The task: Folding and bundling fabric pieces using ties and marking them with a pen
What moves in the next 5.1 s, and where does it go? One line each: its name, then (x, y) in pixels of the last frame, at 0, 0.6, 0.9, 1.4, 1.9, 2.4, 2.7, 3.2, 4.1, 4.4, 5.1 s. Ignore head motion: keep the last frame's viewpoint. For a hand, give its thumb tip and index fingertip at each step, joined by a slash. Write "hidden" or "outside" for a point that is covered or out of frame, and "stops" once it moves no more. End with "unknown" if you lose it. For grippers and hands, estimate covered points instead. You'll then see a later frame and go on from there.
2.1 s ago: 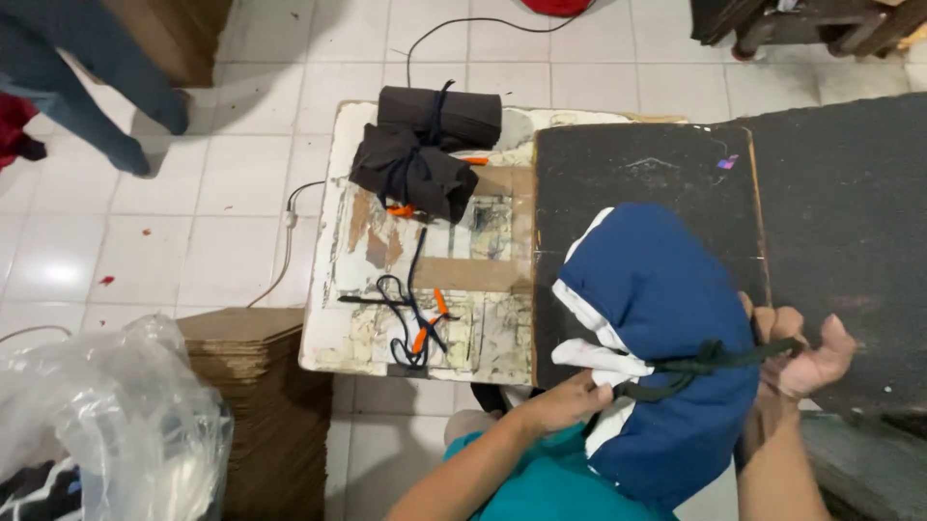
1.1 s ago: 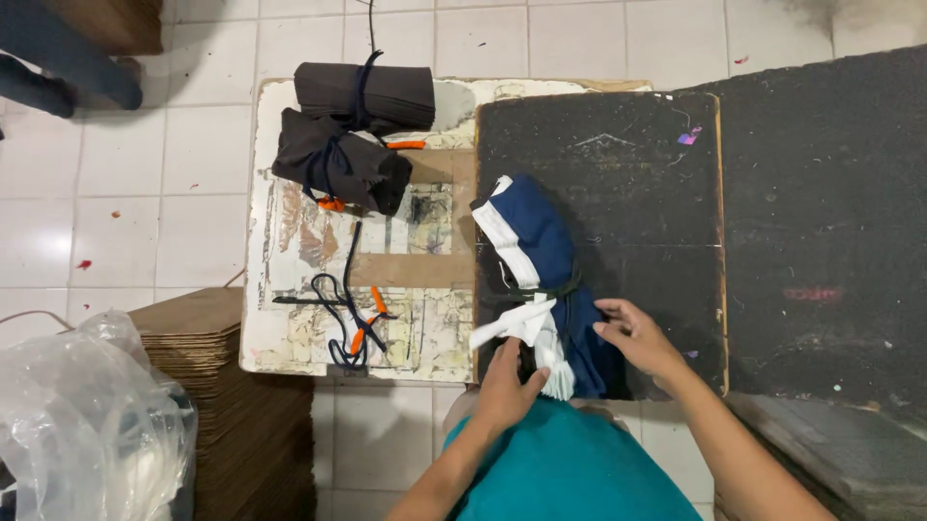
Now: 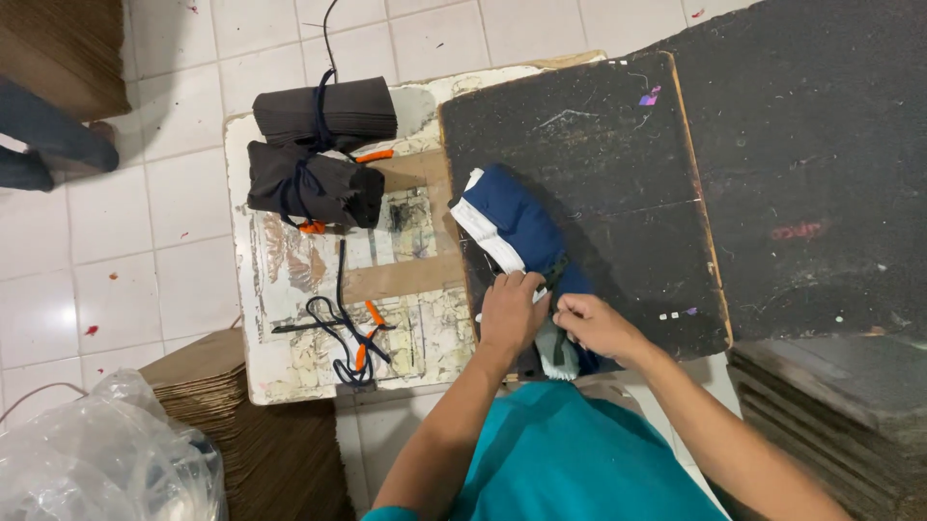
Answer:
blue and white fabric stack: (521, 249) (526, 256) (527, 261) (533, 275) (524, 267) (527, 251) (555, 237) (551, 220) (553, 169) (575, 143) (511, 268)
black fabric stack: (482, 263) (501, 287) (501, 292) (500, 308) (500, 308) (523, 297) (541, 295) (538, 296) (545, 266) (550, 256) (561, 230)
green tie with white tag: (550, 281) (543, 295) (530, 310) (474, 306) (445, 305) stops
left hand: (549, 299)/(539, 284) (563, 326)/(555, 326) (537, 360)/(532, 365) (438, 350)/(444, 353) (470, 338)/(452, 313) (525, 324)/(499, 311) (545, 320)/(511, 309) (543, 305)/(524, 304) (537, 306)/(524, 302) (538, 308)/(522, 306) (593, 333)/(552, 299)
right hand: (560, 318)/(563, 327) (576, 291)/(561, 272) (558, 312)/(546, 290) (623, 245)/(624, 254) (536, 308)/(557, 254) (568, 289)/(561, 238) (623, 266)/(632, 241) (581, 291)/(568, 272) (546, 234)/(543, 207) (549, 210)/(549, 171) (552, 313)/(550, 265)

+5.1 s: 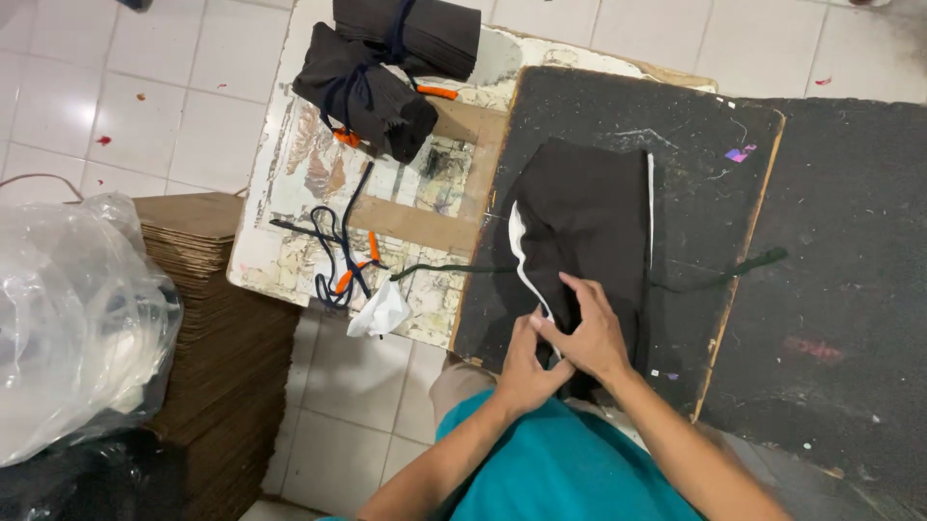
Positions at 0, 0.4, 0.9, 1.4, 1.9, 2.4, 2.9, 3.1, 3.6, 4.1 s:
blue and white fabric stack: (521, 260) (553, 281) (524, 300) (524, 290) (529, 292) (527, 293) (522, 288) (526, 294) (560, 250) (560, 250)
black fabric stack: (587, 246) (588, 246) (582, 260) (572, 255) (578, 252) (577, 252) (578, 253) (584, 243) (569, 260) (572, 259)
left hand: (572, 358)/(547, 308) (582, 365)/(550, 309) (545, 362)/(525, 313) (545, 339)/(530, 315) (548, 330)/(536, 320) (546, 332)/(533, 323) (542, 340)/(531, 334) (522, 337)/(500, 322) (547, 283)/(537, 287) (572, 322)/(569, 311)
right hand: (542, 321)/(560, 274) (580, 294)/(582, 292) (585, 299)/(584, 299) (564, 321)/(585, 281) (558, 340)/(570, 333) (573, 332)/(579, 331) (555, 311)/(565, 300) (584, 288)/(588, 301) (541, 341)/(541, 313) (617, 367)/(641, 336)

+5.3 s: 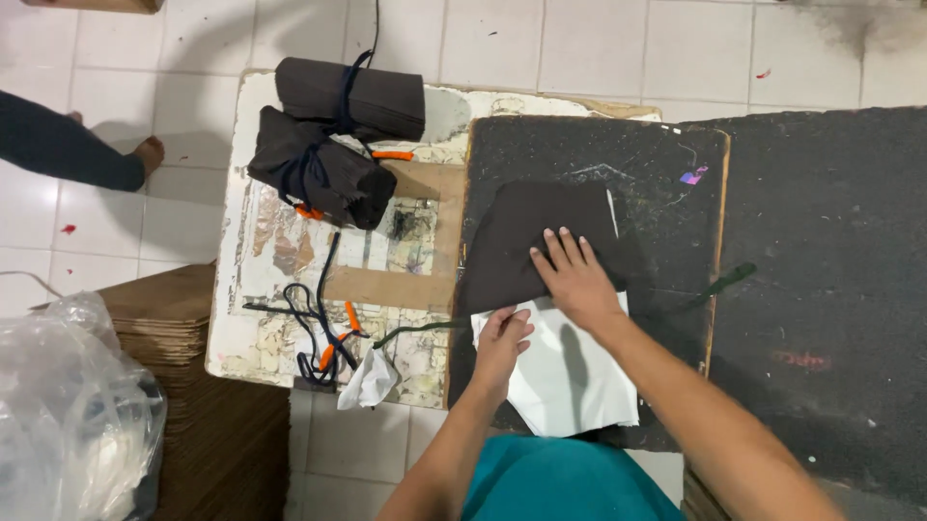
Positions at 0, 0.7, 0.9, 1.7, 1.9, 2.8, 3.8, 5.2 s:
black fabric stack: (539, 243) (681, 333) (749, 354) (748, 214) stops
green tie with white tag: (420, 327) (420, 327) (420, 327) (420, 327) (420, 327) (407, 348) (406, 334) (406, 325)
left hand: (524, 318)/(516, 306) (560, 331)/(610, 336) (686, 362)/(677, 327) (351, 395)/(341, 382) (346, 394)/(344, 389) (401, 395)/(407, 395) (367, 352)/(370, 336) (324, 346)/(317, 345)
right hand: (559, 290)/(537, 252) (723, 348)/(712, 316) (803, 347)/(802, 333) (642, 337)/(652, 311) (495, 375)/(495, 351) (401, 385)/(408, 377) (428, 352)/(434, 340) (425, 394)/(423, 375)

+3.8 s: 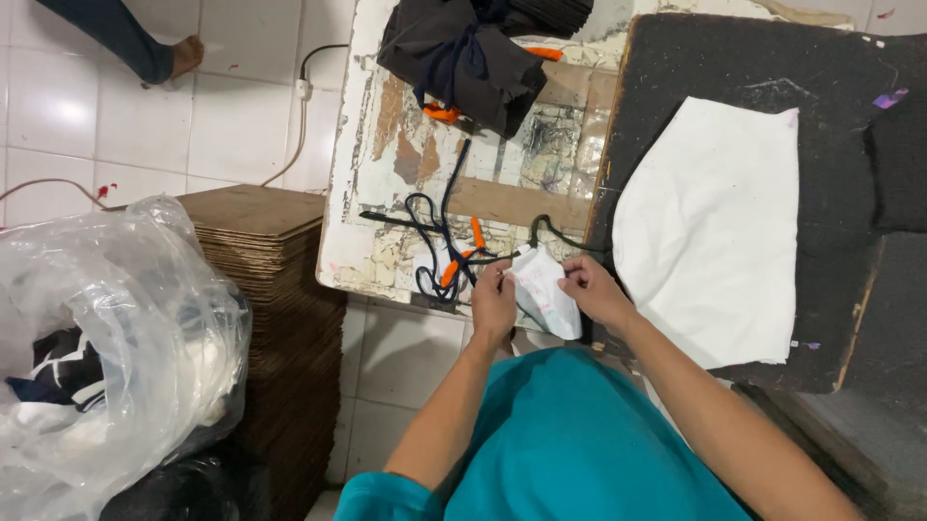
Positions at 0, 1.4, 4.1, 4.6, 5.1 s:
blue and white fabric stack: (710, 232) (710, 232) (715, 241) (704, 249) (671, 236)
navy tie with orange tag: (433, 255) (428, 241) hidden outside outside
left hand: (509, 274)/(508, 259) (454, 266)/(448, 265) (673, 292)/(622, 271) (668, 263)/(635, 252) (662, 278)/(632, 248)
right hand: (561, 280)/(564, 269) (580, 319)/(572, 301) unknown

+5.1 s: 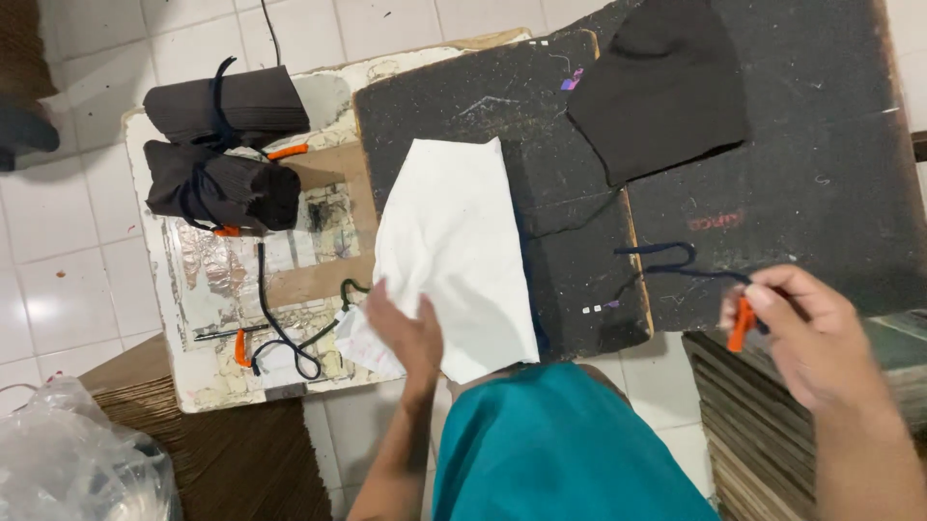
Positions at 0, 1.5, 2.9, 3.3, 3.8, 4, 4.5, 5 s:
navy tie with orange tag: (688, 271) (528, 195) (517, 185) stops
left hand: (426, 297)/(393, 281) (576, 276)/(590, 283) (570, 262)/(564, 246) (568, 265)/(551, 239) (567, 255)/(553, 233) (567, 254)/(556, 244) (564, 256)/(561, 256) (567, 258)/(562, 263)
right hand: (752, 295)/(743, 293) (580, 264)/(574, 256) (581, 271)/(578, 264) (579, 261)/(576, 259) (577, 255)/(575, 256) (578, 253)/(580, 253) (581, 244)/(582, 248) (577, 252)/(589, 253)

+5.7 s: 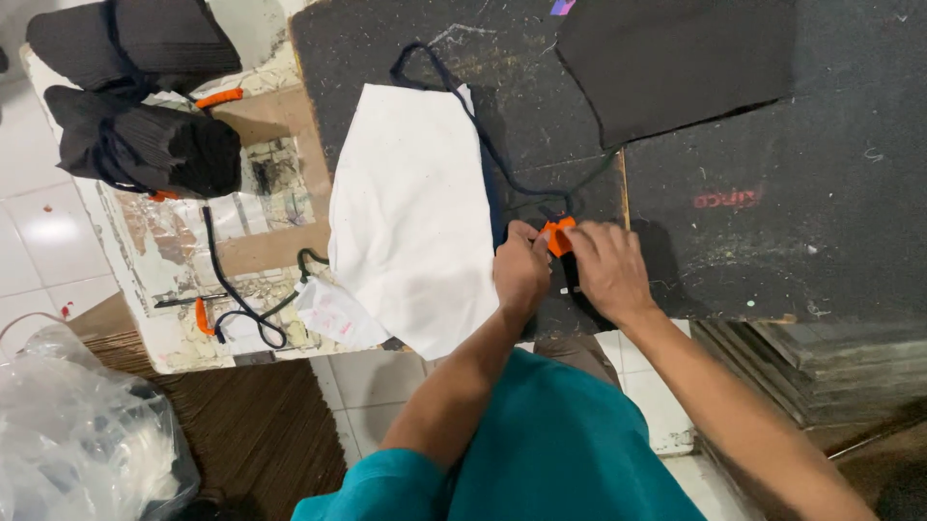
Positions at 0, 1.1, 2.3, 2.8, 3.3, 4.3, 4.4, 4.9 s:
navy tie with orange tag: (492, 152) (493, 153) (503, 161) (501, 160) (508, 163) (486, 171) (481, 167) (437, 194)
left hand: (542, 234)/(534, 239) (545, 242)/(538, 236) (548, 241)/(535, 240) (544, 251)/(531, 245) (544, 255)/(531, 248) (567, 286)/(554, 246) (571, 284)/(555, 241) (387, 334)/(374, 307)
right hand: (573, 247)/(569, 232) (566, 284)/(556, 246) (572, 268)/(554, 244) (569, 271)/(551, 242) (570, 274)/(549, 247) (572, 286)/(561, 240) (586, 276)/(561, 236) (556, 290)/(576, 242)

